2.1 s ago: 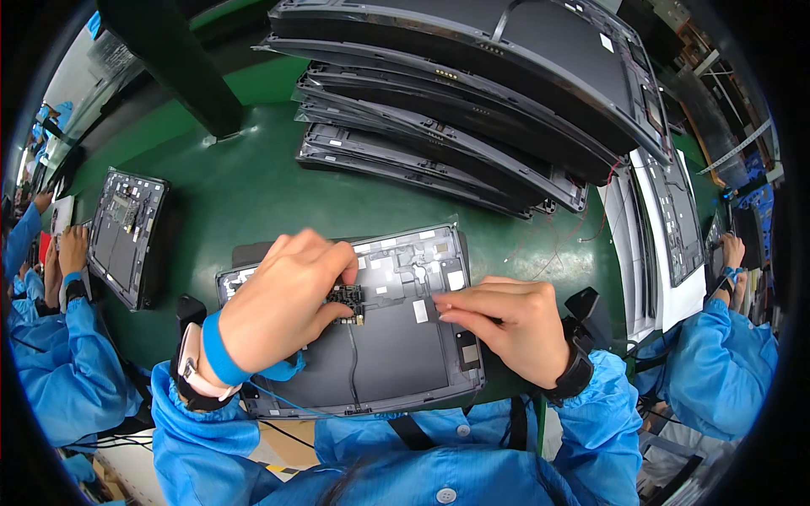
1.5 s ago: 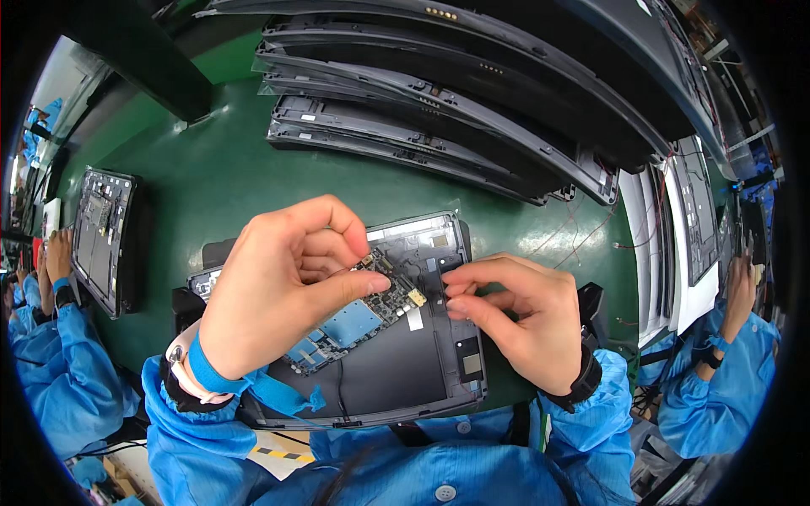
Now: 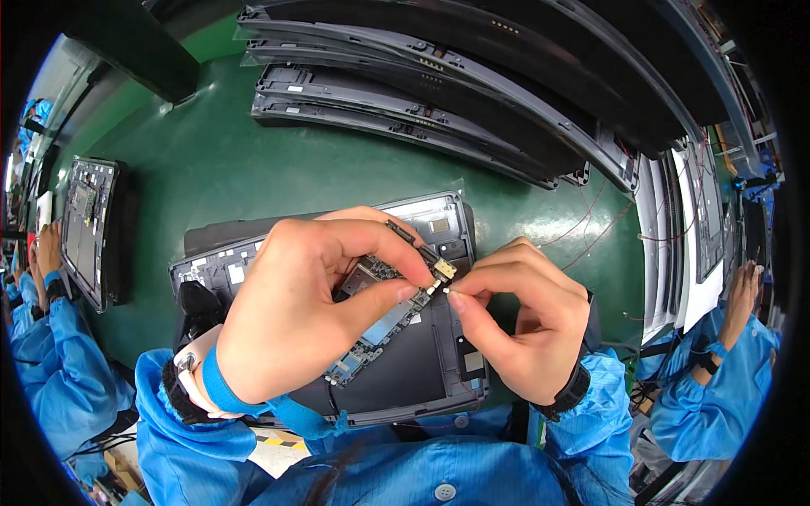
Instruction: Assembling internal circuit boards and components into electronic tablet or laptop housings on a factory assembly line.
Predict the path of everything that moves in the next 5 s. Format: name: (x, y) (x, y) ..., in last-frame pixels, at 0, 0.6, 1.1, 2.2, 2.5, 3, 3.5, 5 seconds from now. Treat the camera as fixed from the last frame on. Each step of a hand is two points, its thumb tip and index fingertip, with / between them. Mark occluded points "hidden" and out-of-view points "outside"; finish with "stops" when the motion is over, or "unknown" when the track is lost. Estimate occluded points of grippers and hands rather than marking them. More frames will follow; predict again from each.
circuit board with blue shield: (380, 310) (378, 309) (381, 311) (358, 336) (366, 327) (359, 325) (372, 336) (331, 300)
left hand: (398, 294)/(409, 280) (392, 299)/(409, 281) (385, 304)/(396, 292) (405, 339)/(406, 317) (395, 375)/(403, 349) (379, 349)/(388, 336) (371, 330)/(387, 317) (338, 291)/(352, 242)
right hand: (455, 296)/(461, 284) (444, 297)/(451, 287) (448, 297)/(455, 289) (462, 355)/(444, 333) (458, 322)/(454, 296) (464, 354)/(472, 338) (443, 338)/(454, 325) (413, 321)/(418, 309)

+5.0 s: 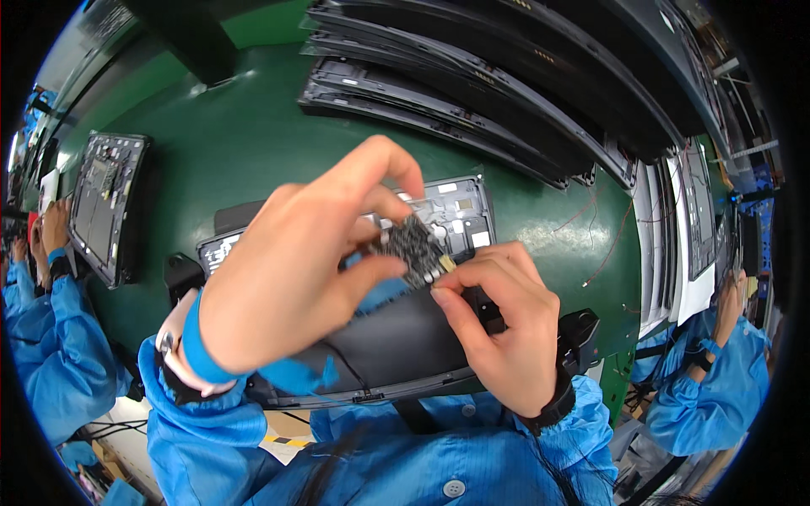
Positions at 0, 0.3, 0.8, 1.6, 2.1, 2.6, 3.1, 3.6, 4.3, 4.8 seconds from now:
gray tablet housing: (373, 326) (373, 326) (373, 326) (373, 326) (313, 313) (314, 305) (293, 305) (112, 175) (104, 177) (104, 177)
circuit board with blue shield: (392, 266) (385, 238) (379, 231) (326, 257) (322, 263) (101, 142) stops
gray tablet housing: (645, 51) (645, 51) (645, 51) (645, 51) (645, 51) (645, 51) (645, 51) (645, 51) (645, 51) outside
left hand: (385, 266)/(402, 220) (384, 229)/(420, 185) (361, 228)/(383, 184) (204, 288)/(198, 254) (206, 301)/(201, 265) (207, 308)/(191, 263) (220, 374)/(186, 309) (78, 370)/(61, 340) outside outside
right hand: (446, 298)/(454, 285) (431, 275)/(434, 268) (446, 269)/(446, 257) (324, 294)/(284, 252) (323, 305)/(285, 265) (340, 301)/(312, 243) (466, 304)/(451, 273) (160, 150)/(173, 156) (760, 192)/(746, 167) (661, 79)/(637, 64)

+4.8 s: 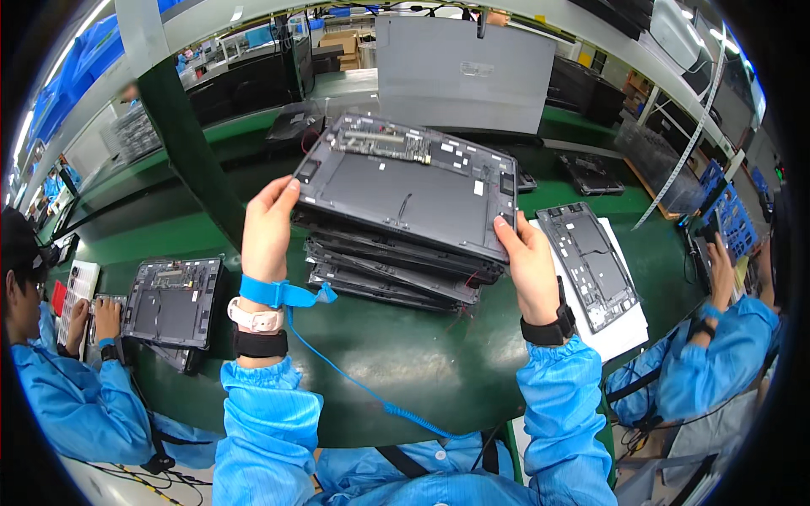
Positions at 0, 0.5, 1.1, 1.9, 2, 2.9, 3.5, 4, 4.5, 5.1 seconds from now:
gray tablet housing: (408, 187) (336, 398) (363, 406) stops
circuit board with blue shield: (382, 142) (382, 142) (382, 142) (356, 378) (387, 381) (393, 386) (386, 387) (388, 389) (381, 396) (387, 400)
left hand: (296, 181)/(301, 175) (230, 448)/(220, 417) (275, 419)/(265, 394) (356, 384)/(347, 371) (373, 383)/(372, 375) (401, 395)/(397, 384) (390, 394)/(397, 382) (396, 396)/(395, 386) (383, 392)/(388, 383) (385, 397)/(390, 385)
right hand: (494, 222)/(488, 214) (457, 424)/(442, 401) (449, 419)/(452, 400) (423, 394)/(419, 376) (419, 394)/(416, 369) (430, 398)/(424, 370) (418, 407)/(409, 398) (412, 399)/(412, 394) (421, 394)/(423, 386) (418, 395)/(421, 386)

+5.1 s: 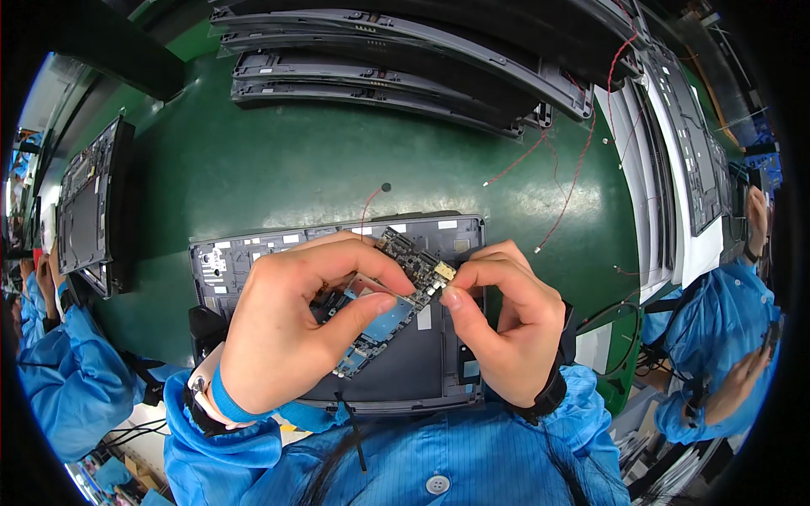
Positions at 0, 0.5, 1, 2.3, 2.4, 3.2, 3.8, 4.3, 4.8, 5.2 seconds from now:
circuit board with blue shield: (386, 304) (384, 304) (390, 301) (385, 304) (386, 304) (377, 299) (379, 295) (385, 287) (392, 291) (397, 307)
left hand: (383, 310)/(393, 286) (385, 302)/(398, 284) (382, 310)/(391, 288) (379, 307)/(383, 290) (378, 308)/(381, 292) (380, 290)/(387, 274) (380, 297)/(388, 276) (400, 340)/(407, 321) (401, 327)/(402, 308) (383, 317)/(393, 298)
right hand: (444, 299)/(452, 285) (441, 301)/(450, 288) (441, 299)/(451, 287) (436, 296)/(448, 286) (438, 294)/(450, 284) (521, 388)/(523, 380) (562, 373)/(545, 364) (421, 342)/(432, 339) (434, 338)/(437, 325) (456, 320)/(460, 311)

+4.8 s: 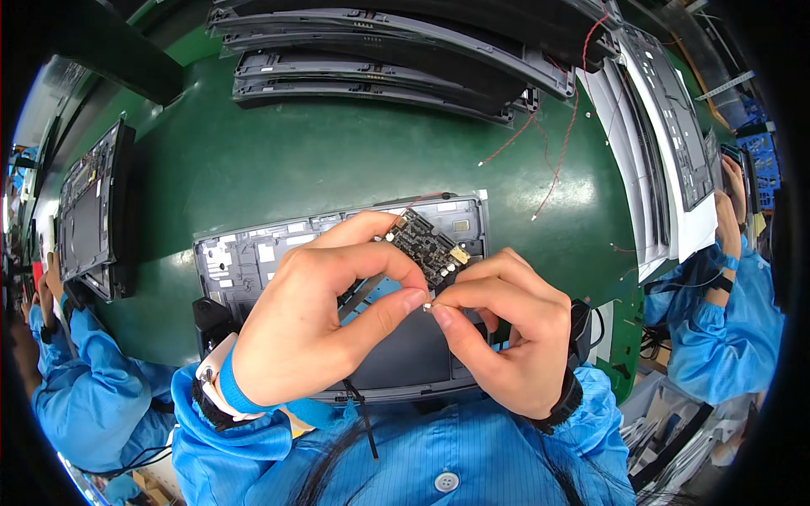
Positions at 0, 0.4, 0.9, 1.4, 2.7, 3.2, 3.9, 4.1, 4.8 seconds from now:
circuit board with blue shield: (399, 272) (403, 290) (404, 293) (406, 287) (402, 278) (397, 281) (397, 285) (397, 285) (392, 297)
left hand: (409, 307)/(410, 288) (391, 299)/(400, 280) (392, 303)/(399, 281) (391, 303)/(401, 283) (399, 307)/(407, 289) (395, 306)/(401, 287) (398, 308)/(406, 290) (397, 307)/(402, 293) (406, 313)/(411, 294)
right hand: (442, 318)/(444, 303) (462, 301)/(466, 289) (456, 302)/(462, 289) (458, 303)/(463, 291) (448, 306)/(455, 294) (446, 308)/(452, 292) (452, 302)/(453, 290) (452, 305)/(453, 292) (456, 310)/(462, 289)

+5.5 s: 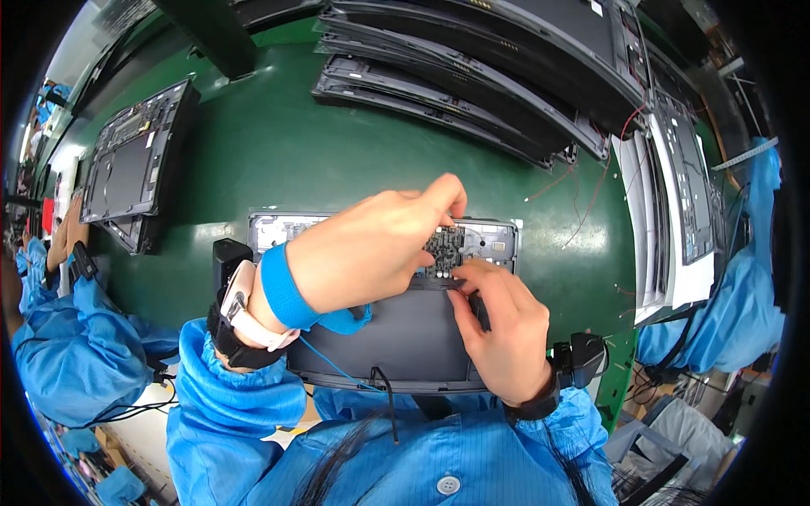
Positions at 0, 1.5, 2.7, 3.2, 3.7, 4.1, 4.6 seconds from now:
gray tablet housing: (386, 316) (364, 300) (172, 236) (128, 163) stops
circuit board with blue shield: (437, 250) (382, 244) (121, 133) stops
dark tablet housing: hidden (217, 28) (217, 28) (217, 28) (217, 28) (214, 29) (156, 31)
left hand: (426, 254)/(452, 214) (273, 297)/(264, 268) (102, 318)/(105, 270) (172, 259)/(149, 254) (177, 271)/(159, 269) (183, 267)/(164, 265) (183, 266)/(164, 264)
right hand: (456, 299)/(457, 274) (355, 292)/(338, 252) (314, 230)/(298, 229) (154, 151)/(175, 151) (241, 42)/(273, 22) (256, 36)/(275, 34) (194, 16)/(205, 11)

